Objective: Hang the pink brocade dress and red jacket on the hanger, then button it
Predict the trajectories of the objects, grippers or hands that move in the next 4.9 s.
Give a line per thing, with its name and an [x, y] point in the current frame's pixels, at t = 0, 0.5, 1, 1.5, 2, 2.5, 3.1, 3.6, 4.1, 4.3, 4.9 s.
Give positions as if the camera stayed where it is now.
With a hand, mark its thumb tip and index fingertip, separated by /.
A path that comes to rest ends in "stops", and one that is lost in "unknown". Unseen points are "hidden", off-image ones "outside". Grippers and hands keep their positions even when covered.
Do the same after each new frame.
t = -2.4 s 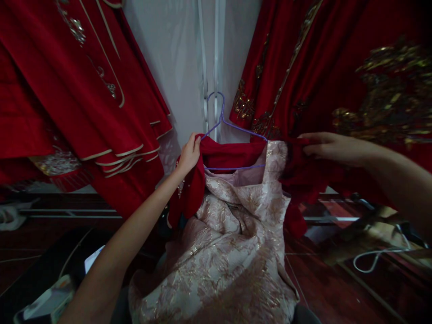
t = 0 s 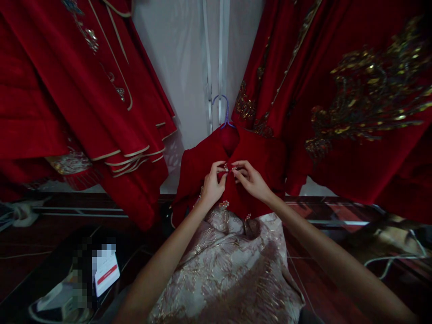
left hand: [227, 175]/[225, 164] [227, 174]/[227, 173] [231, 174]/[232, 173] [235, 173]/[236, 173] [228, 182]/[232, 177] [250, 213]/[248, 199] [221, 189]/[230, 180] [211, 177]/[213, 174] [228, 208]/[226, 214] [220, 207]/[226, 206] [208, 184]/[207, 179]
right hand: [235, 174]/[233, 166] [235, 172]/[229, 166] [236, 171]/[230, 164] [234, 170]/[230, 162] [234, 199]/[241, 177] [244, 194]/[240, 194] [262, 189]/[258, 186] [260, 190]/[255, 186] [226, 201]/[232, 191] [225, 195]/[229, 194] [217, 184]/[217, 181]

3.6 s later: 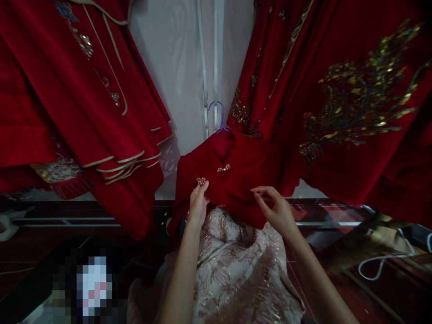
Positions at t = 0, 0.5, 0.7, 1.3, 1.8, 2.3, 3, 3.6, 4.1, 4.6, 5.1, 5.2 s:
left hand: [208, 183]/[210, 180] [226, 214]/[224, 220] [217, 213]/[223, 212] [205, 190]/[203, 184] [205, 188]/[202, 183] [202, 189]/[204, 185] [210, 202]/[204, 197] [204, 204]/[200, 202] [208, 217]/[207, 204] [212, 210]/[210, 207] [210, 212]/[209, 212] [211, 213]/[209, 211]
right hand: [257, 195]/[252, 191] [224, 207]/[229, 196] [222, 201]/[226, 200] [213, 189]/[214, 187] [208, 184]/[208, 182] [210, 186]/[208, 183] [232, 209]/[233, 201] [232, 207]/[232, 200] [232, 209]/[233, 208] [231, 209]/[230, 207] [217, 209]/[215, 208] [216, 208]/[214, 206]

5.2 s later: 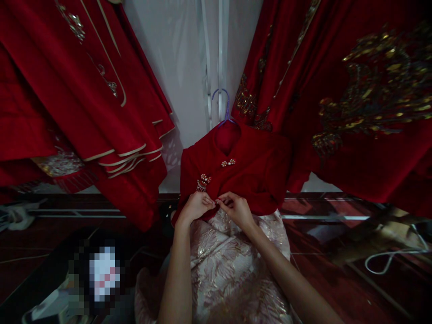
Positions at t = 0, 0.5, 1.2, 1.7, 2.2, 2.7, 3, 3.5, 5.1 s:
red jacket with flower buttons: [231, 175] [232, 174] [233, 173] [232, 175] [232, 174] [231, 175] [231, 174] [236, 174] [229, 150]
pink brocade dress: [229, 258] [229, 258] [229, 258] [229, 258] [229, 258] [229, 258] [229, 258] [229, 258] [237, 243]
left hand: [216, 207]/[214, 206] [213, 203]/[214, 202] [219, 207]/[215, 204] [220, 207]/[216, 203] [216, 187]/[217, 192] [204, 181]/[207, 179] [206, 181]/[208, 180] [233, 167]/[234, 164] [193, 155]/[194, 156]
right hand: [221, 202]/[219, 200] [220, 201]/[218, 200] [231, 205]/[227, 199] [228, 208]/[224, 202] [228, 210]/[230, 207] [228, 215]/[230, 212] [228, 216]/[228, 212] [242, 220]/[244, 215] unknown

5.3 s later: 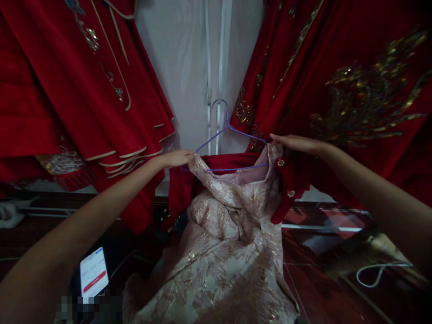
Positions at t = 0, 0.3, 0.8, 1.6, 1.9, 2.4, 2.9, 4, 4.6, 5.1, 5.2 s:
red jacket with flower buttons: [223, 163] [181, 203] [181, 203] [181, 203] [181, 203] [181, 203] [181, 203] [181, 203] [181, 203] [183, 200] [179, 196]
pink brocade dress: [228, 248] [230, 247] [229, 253] [232, 253] [234, 253] [229, 248] [229, 247] [230, 246] [232, 243] [234, 238] [234, 238]
left hand: [194, 158]/[196, 162] [190, 159]/[192, 160] [206, 179]/[205, 180] [230, 183]/[231, 182] [244, 179]/[246, 179] [180, 166]/[182, 168] [179, 170]/[180, 170] [175, 171]/[178, 169] [191, 160]/[195, 162] [190, 185]/[194, 182] [188, 175]/[190, 177]
right hand: [271, 142]/[269, 148] [278, 145]/[273, 143] [277, 179]/[271, 180] [291, 151]/[286, 150] [271, 139]/[266, 139] [265, 140]/[267, 141] stops

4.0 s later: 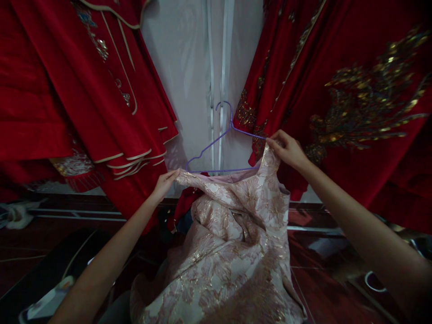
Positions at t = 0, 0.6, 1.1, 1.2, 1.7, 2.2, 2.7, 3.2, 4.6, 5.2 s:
red jacket with flower buttons: [185, 203] [185, 203] [187, 201] [184, 197] [189, 183] [178, 187] [196, 189] [189, 188] [197, 182] [208, 165]
pink brocade dress: [234, 246] [236, 242] [239, 235] [239, 236] [243, 241] [240, 245] [239, 237] [234, 235] [226, 238] [232, 238]
left hand: [179, 172]/[182, 170] [195, 161]/[199, 164] [194, 186]/[198, 183] [191, 176]/[194, 178] [209, 130]/[207, 139] [201, 146]/[200, 150] [212, 140]/[211, 145] [207, 142]/[211, 146] [208, 142]/[209, 148] [205, 141]/[206, 147]
right hand: [268, 141]/[271, 143] [268, 141]/[271, 143] [267, 140]/[271, 144] [267, 140]/[270, 144] [274, 139]/[280, 144] [267, 144]/[273, 147] [239, 149]/[244, 152] [226, 159]/[218, 162] [253, 137]/[253, 134] [295, 146]/[285, 143]

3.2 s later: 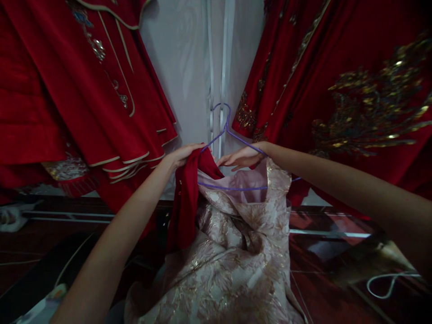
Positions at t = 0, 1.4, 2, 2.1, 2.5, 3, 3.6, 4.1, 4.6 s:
red jacket with flower buttons: [187, 196] [196, 188] [208, 170] [215, 166] [231, 163] [234, 164] [231, 162] [234, 177] [233, 177]
pink brocade dress: [235, 248] [226, 249] [232, 251] [233, 255] [232, 275] stops
left hand: [206, 145]/[211, 149] [207, 145]/[208, 151] [204, 144]/[205, 150] [203, 144]/[205, 151] [191, 140]/[193, 145] [195, 161]/[194, 161] [198, 168]/[198, 169] [223, 176]/[222, 170] [227, 179]/[226, 170]
right hand: [226, 163]/[217, 166] [253, 140]/[253, 137] [296, 150]/[286, 147] [308, 152]/[297, 149] [345, 155]/[334, 155] [286, 169]/[286, 164] [238, 174]/[239, 174] [226, 185]/[225, 183] [238, 182]/[236, 171]

